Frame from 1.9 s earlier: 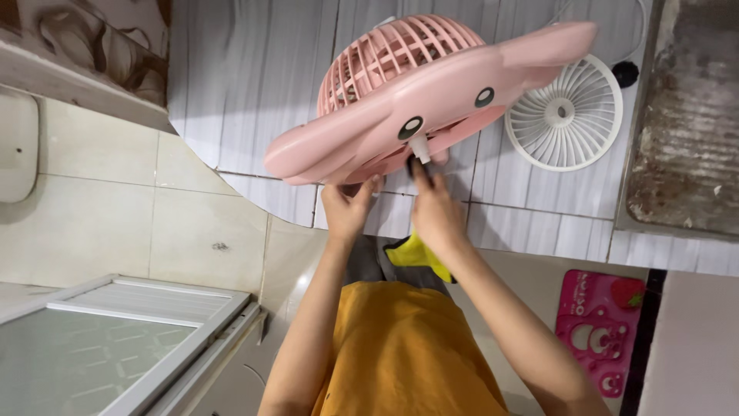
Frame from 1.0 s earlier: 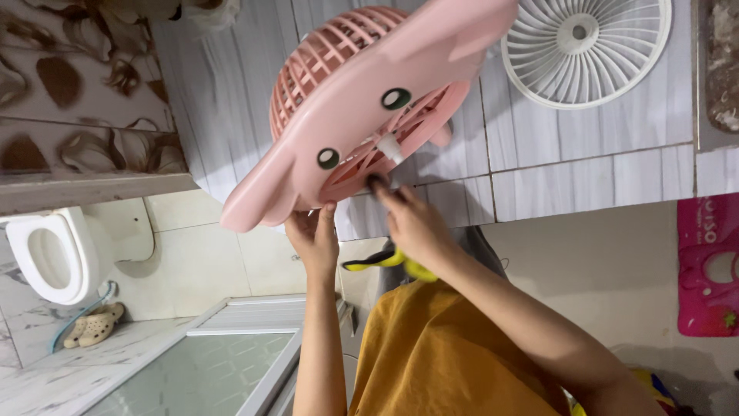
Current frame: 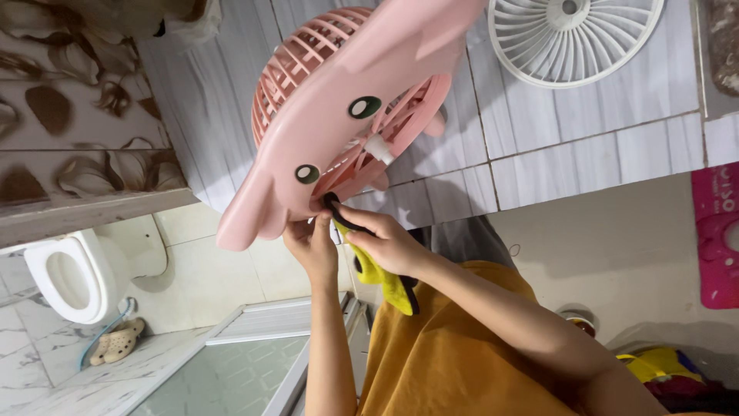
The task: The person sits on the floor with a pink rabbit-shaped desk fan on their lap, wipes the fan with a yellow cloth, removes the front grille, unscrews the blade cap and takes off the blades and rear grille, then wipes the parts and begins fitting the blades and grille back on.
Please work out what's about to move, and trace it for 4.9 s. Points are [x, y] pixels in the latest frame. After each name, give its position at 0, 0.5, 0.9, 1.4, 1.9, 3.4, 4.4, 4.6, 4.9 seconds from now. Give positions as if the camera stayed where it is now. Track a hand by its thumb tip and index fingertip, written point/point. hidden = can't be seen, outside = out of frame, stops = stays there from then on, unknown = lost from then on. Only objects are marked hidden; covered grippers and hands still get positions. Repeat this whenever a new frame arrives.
pink rabbit-shaped desk fan: [346, 118] [344, 120] [339, 121] [338, 127] [327, 141] [323, 145] [321, 148] [313, 147] [310, 141]
yellow and dark grey cloth: [381, 263] [440, 233] [385, 260] [408, 230] [416, 234] [400, 182] [381, 284] [379, 290] [435, 238]
left hand: [327, 208]/[308, 200] [330, 210]/[307, 200] [312, 220]/[303, 205] [314, 210]/[305, 198] [310, 218]/[304, 213] [293, 239]/[283, 214] [276, 244]/[278, 241] [271, 247]/[265, 230] [297, 231]/[231, 224]
right hand: [349, 235]/[333, 207] [376, 226]/[352, 196] [361, 232]/[339, 208] [363, 229]/[341, 207] [353, 237]/[335, 212] [399, 201]/[385, 172] [353, 234]/[335, 198] [362, 244]/[349, 216] [440, 164]/[459, 114]

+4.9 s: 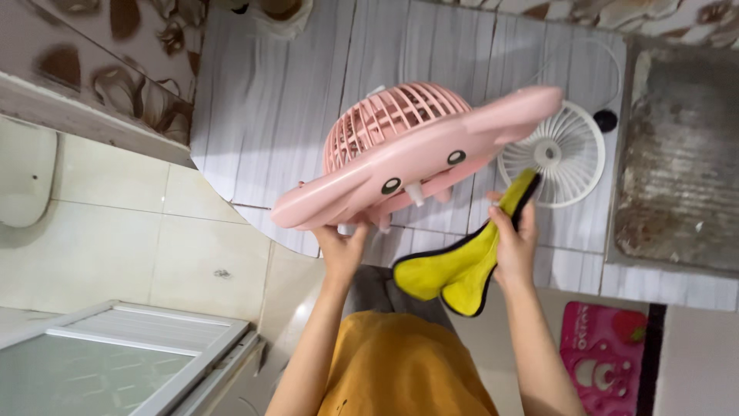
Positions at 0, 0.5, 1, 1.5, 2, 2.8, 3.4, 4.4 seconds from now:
pink rabbit-shaped desk fan: [413, 157] [396, 133] [370, 159] [357, 158] [360, 160] [366, 154] [365, 157] [372, 158]
yellow and dark grey cloth: [464, 261] [478, 235] [479, 244] [440, 235] [435, 231] [448, 220] [454, 214] [466, 215]
left hand: [367, 217]/[314, 191] [341, 199]/[298, 161] [319, 189]/[280, 156] [393, 250]/[389, 220] [393, 246]/[392, 234] [395, 240]/[393, 229] [395, 241]/[394, 230] [388, 247]/[390, 240]
right hand: [492, 209]/[511, 183] [476, 192]/[528, 136] [482, 210]/[505, 156] [433, 208]/[427, 196] [427, 201]/[428, 198] [454, 184]/[439, 175] [467, 181]/[447, 170] [477, 179]/[450, 176]

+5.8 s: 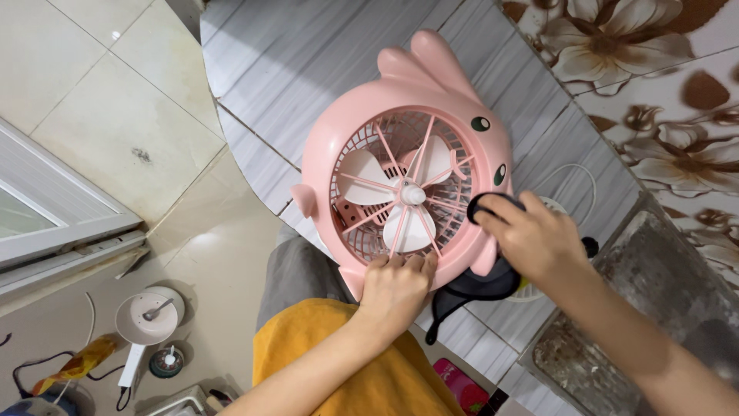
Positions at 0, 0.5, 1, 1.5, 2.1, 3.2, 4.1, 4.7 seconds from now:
pink rabbit-shaped desk fan: [409, 185] [409, 184] [408, 180] [406, 180] [414, 191] [370, 166] stops
yellow and dark grey cloth: [485, 277] [469, 288] [500, 264] [509, 255] [517, 331] [347, 233] [352, 226] [359, 232]
left hand: [423, 272]/[427, 259] [420, 271]/[423, 262] [415, 271]/[423, 253] [411, 286]/[418, 267] [428, 326]/[427, 273] [309, 59]/[319, 79] [317, 58]/[325, 82] [320, 54]/[329, 75]
right hand: [502, 229]/[480, 216] [485, 264]/[463, 251] [494, 198]/[480, 174] [493, 175]/[480, 148] [531, 287]/[505, 260] [359, 106]/[406, 77] [297, 137]/[344, 88] [290, 151]/[313, 94]

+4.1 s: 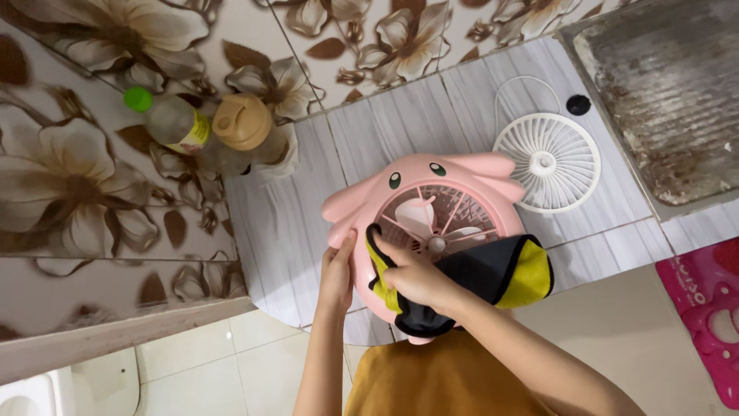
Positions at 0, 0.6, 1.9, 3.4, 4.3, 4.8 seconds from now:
pink rabbit-shaped desk fan: [432, 236] [430, 237] [429, 243] [446, 234] [437, 238] [420, 213]
yellow and dark grey cloth: [468, 277] [475, 276] [499, 270] [516, 247] [568, 299] [516, 309]
left hand: [350, 234]/[363, 234] [349, 230]/[360, 229] [345, 239]/[360, 236] [391, 260]/[353, 233] [389, 271]/[380, 255] [390, 270]/[357, 246]
right hand: [389, 276]/[375, 228] [395, 286]/[369, 249] [441, 327]/[407, 318] [476, 187]/[458, 173] [588, 253]/[566, 255] [519, 292]/[501, 253]

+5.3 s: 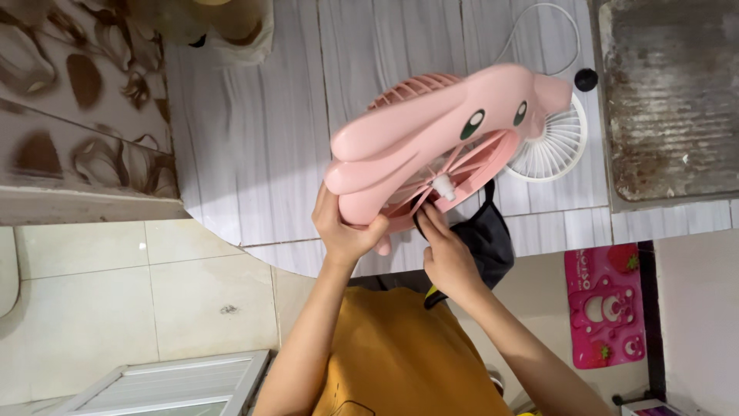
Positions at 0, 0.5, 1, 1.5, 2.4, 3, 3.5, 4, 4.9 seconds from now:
pink rabbit-shaped desk fan: [439, 150] [445, 147] [434, 146] [434, 148] [431, 163] [423, 160] [393, 152] [388, 155] [404, 128]
yellow and dark grey cloth: [479, 245] [486, 246] [483, 250] [470, 260] [435, 282] [454, 268] [493, 272] [485, 255] [467, 207]
left hand: [377, 209]/[352, 169] [379, 204]/[357, 165] [372, 202]/[348, 165] [365, 200]/[342, 162] [367, 215]/[340, 182] [359, 217]/[341, 191] [335, 204]/[327, 191] [341, 202]/[334, 191] [362, 186]/[323, 168]
right hand: [431, 246]/[417, 206] [431, 246]/[415, 202] [421, 247]/[415, 201] [431, 251]/[413, 212] [453, 262]/[438, 232] [486, 239]/[466, 231] [537, 235]/[509, 227] [495, 211]/[480, 196] [392, 245]/[407, 211]

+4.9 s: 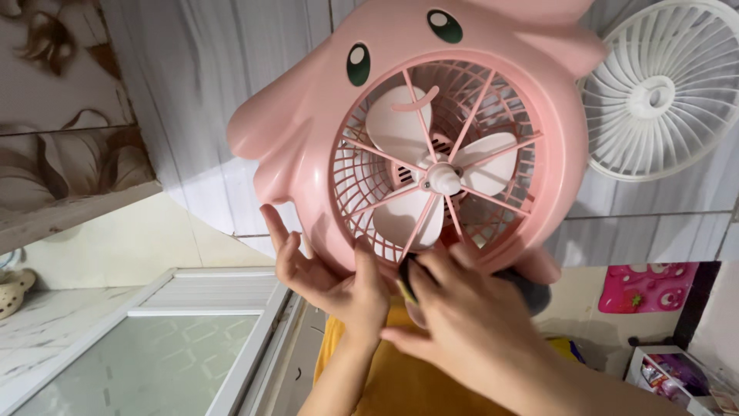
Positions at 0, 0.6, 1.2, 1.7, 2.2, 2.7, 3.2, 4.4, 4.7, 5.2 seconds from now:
pink rabbit-shaped desk fan: [430, 156] [443, 150] [443, 147] [449, 146] [456, 155] [467, 160] [472, 149] [482, 134] [488, 132] [505, 148]
yellow and dark grey cloth: [508, 291] [426, 262] [430, 258] [423, 269] [582, 300] [591, 269] [613, 234] [660, 121] [649, 203] [694, 193]
left hand: [362, 237]/[298, 236] [360, 233]/[297, 225] [362, 231]/[291, 221] [363, 226]/[293, 213] [379, 225]/[336, 193] [545, 280]/[540, 238] [546, 259]/[533, 232] [561, 251]/[545, 227] [552, 254]/[550, 220] [534, 271]/[529, 251]
right hand: [394, 331]/[422, 278] [411, 351]/[423, 268] [419, 347]/[430, 261] [405, 331]/[418, 267] [592, 245]/[559, 228] [598, 233]/[563, 203] [634, 188]/[584, 161] [671, 164]/[609, 127] [670, 189]/[585, 177] [719, 162]/[635, 156]

